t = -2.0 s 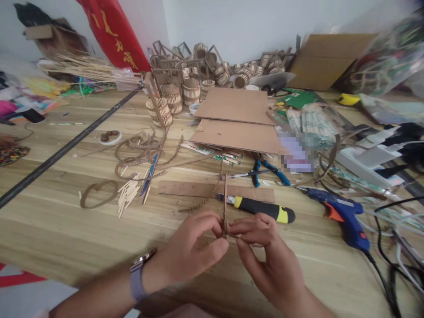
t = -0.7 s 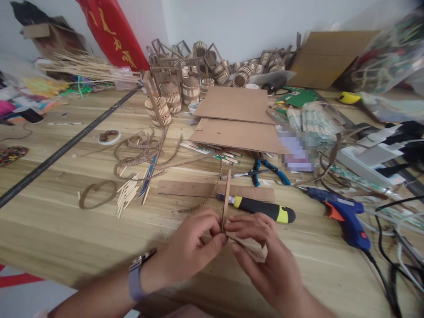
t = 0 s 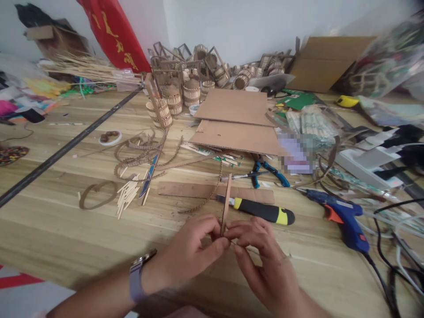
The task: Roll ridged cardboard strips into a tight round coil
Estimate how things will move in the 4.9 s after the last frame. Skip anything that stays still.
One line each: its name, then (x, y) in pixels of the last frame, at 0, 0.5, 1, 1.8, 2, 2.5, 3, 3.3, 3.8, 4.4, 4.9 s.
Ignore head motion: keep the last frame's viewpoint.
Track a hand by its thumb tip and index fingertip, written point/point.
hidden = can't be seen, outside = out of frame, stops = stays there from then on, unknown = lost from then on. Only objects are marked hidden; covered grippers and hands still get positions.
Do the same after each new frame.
ridged cardboard strip: (225, 212) (227, 216) (225, 215) (225, 216) (224, 218) (228, 220) (233, 226) (227, 224) stops
thin brown paper liner strip: (265, 254) (274, 234) (263, 260) (266, 230) (282, 255) (281, 218) (261, 215) (243, 198) (240, 210) (239, 218) (245, 213)
left hand: (227, 240)/(218, 248) (222, 243)/(215, 256) (222, 241)/(216, 252) (219, 238)/(215, 246) (217, 240)/(215, 249) (224, 245)/(217, 252) (231, 246)/(225, 248) (227, 234)/(223, 239) (224, 241)/(226, 239) (231, 245)/(222, 260) (228, 241)/(226, 263)
right hand: (238, 241)/(236, 247) (241, 233)/(240, 239) (232, 242)/(231, 246) (232, 242)/(233, 245) (236, 241)/(232, 248) (245, 228)/(240, 232) (247, 223)/(245, 228) (234, 237)/(227, 237) (234, 224)/(241, 226) (233, 235)/(229, 241) (238, 237)/(233, 244)

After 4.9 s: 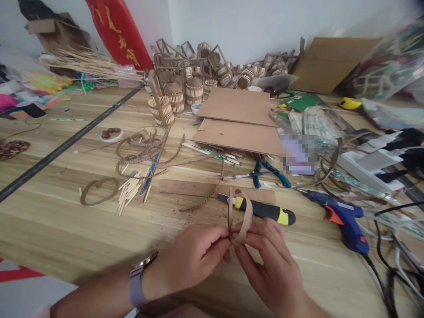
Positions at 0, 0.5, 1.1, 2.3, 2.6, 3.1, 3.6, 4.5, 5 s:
ridged cardboard strip: (230, 223) (233, 224) (231, 221) (230, 201) (209, 191) (206, 189) (211, 188) (246, 202) (233, 199)
thin brown paper liner strip: (248, 212) (261, 207) (339, 200) (308, 210) stops
left hand: (229, 239)/(227, 261) (228, 235)/(224, 255) (227, 231)/(222, 242) (228, 231)/(232, 220) (227, 219)/(224, 224) (224, 214)/(217, 223) (227, 218)/(221, 227) (216, 238)/(222, 245) (216, 241)/(222, 247)
right hand: (240, 236)/(235, 242) (249, 225)/(251, 231) (355, 201)/(372, 216) (234, 220)/(228, 231) (222, 228)/(218, 243) (229, 233)/(224, 237) (232, 235)/(229, 245) stops

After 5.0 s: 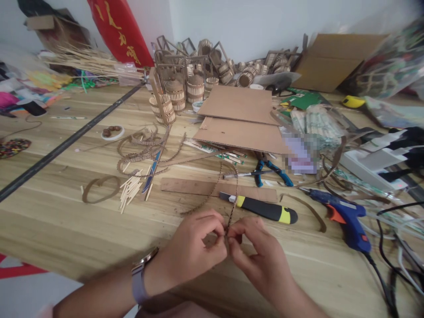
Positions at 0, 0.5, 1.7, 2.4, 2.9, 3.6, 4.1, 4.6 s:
left hand: (218, 239)/(224, 246) (221, 240)/(228, 240) (215, 238)/(222, 241) (218, 239)/(223, 242) (230, 237)/(227, 240) (222, 240)/(225, 251) (219, 234)/(224, 239) (216, 237)/(216, 244)
right hand: (234, 234)/(232, 245) (238, 232)/(237, 240) (232, 236)/(229, 244) (240, 234)/(240, 243) (236, 236)/(232, 242) (246, 236)/(249, 245) (237, 234)/(232, 238) (231, 235)/(226, 240)

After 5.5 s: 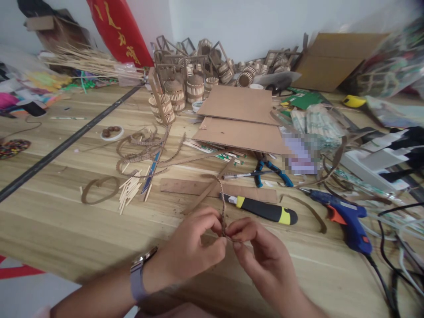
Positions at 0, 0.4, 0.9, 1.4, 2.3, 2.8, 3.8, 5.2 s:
ridged cardboard strip: (224, 201) (229, 201) (225, 201) (226, 201) (229, 201) (231, 201) (236, 203) (235, 203)
left hand: (219, 239)/(220, 241) (215, 238)/(216, 245) (217, 236)/(217, 240) (214, 235)/(213, 243) (219, 235)/(220, 245) (228, 232)/(221, 242) (233, 225)/(222, 241) (228, 242)/(225, 251)
right hand: (234, 239)/(238, 248) (234, 241)/(231, 248) (238, 232)/(239, 239) (239, 241)/(235, 246) (239, 232)/(237, 238) (243, 231)/(243, 233) (237, 232)/(230, 229) (237, 233)/(237, 241)

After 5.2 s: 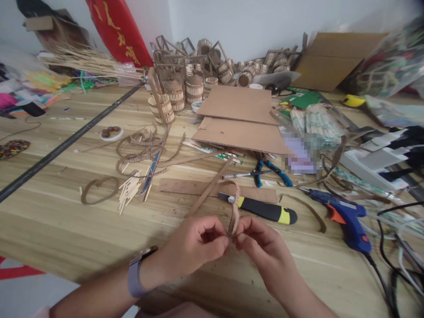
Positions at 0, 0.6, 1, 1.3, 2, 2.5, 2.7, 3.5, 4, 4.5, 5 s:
left hand: (227, 242)/(225, 250) (224, 235)/(224, 244) (225, 236)/(230, 242) (226, 239)/(229, 247) (225, 233)/(231, 237) (223, 235)/(231, 239) (222, 236)/(229, 242) (222, 237)/(229, 243) (221, 241)/(231, 248) (228, 242)/(229, 247) (227, 237)/(224, 248)
right hand: (236, 233)/(237, 241) (236, 231)/(230, 230) (236, 232)/(229, 232) (237, 232)/(231, 238) (237, 227)/(233, 229) (237, 226)/(231, 230) (236, 225)/(231, 232) (238, 227)/(233, 233) (240, 231)/(236, 240) (236, 227)/(234, 236) (233, 226)/(232, 237)

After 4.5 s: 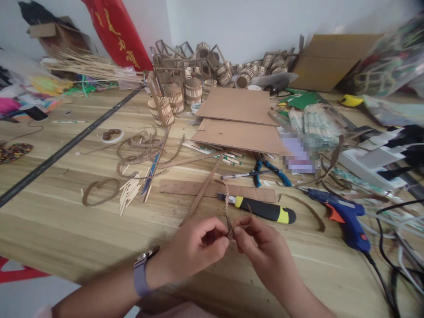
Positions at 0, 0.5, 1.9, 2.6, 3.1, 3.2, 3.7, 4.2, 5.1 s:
ridged cardboard strip: (227, 203) (227, 205) (206, 206) (196, 266) (196, 266) (195, 265) (191, 269) (189, 264) (187, 259)
left hand: (227, 241)/(228, 246) (226, 237)/(223, 248) (219, 220)/(215, 220) (237, 233)/(230, 223) (232, 228)/(232, 238) (234, 227)/(233, 237) (229, 231)/(228, 238) (231, 232)/(230, 239) (231, 235)/(226, 244)
right hand: (234, 226)/(233, 235) (231, 225)/(230, 236) (236, 228)/(230, 219) (233, 230)/(224, 236) (234, 223)/(233, 230) (234, 224)/(233, 229) (229, 234)/(228, 239) (226, 231)/(217, 231) (235, 226)/(227, 228)

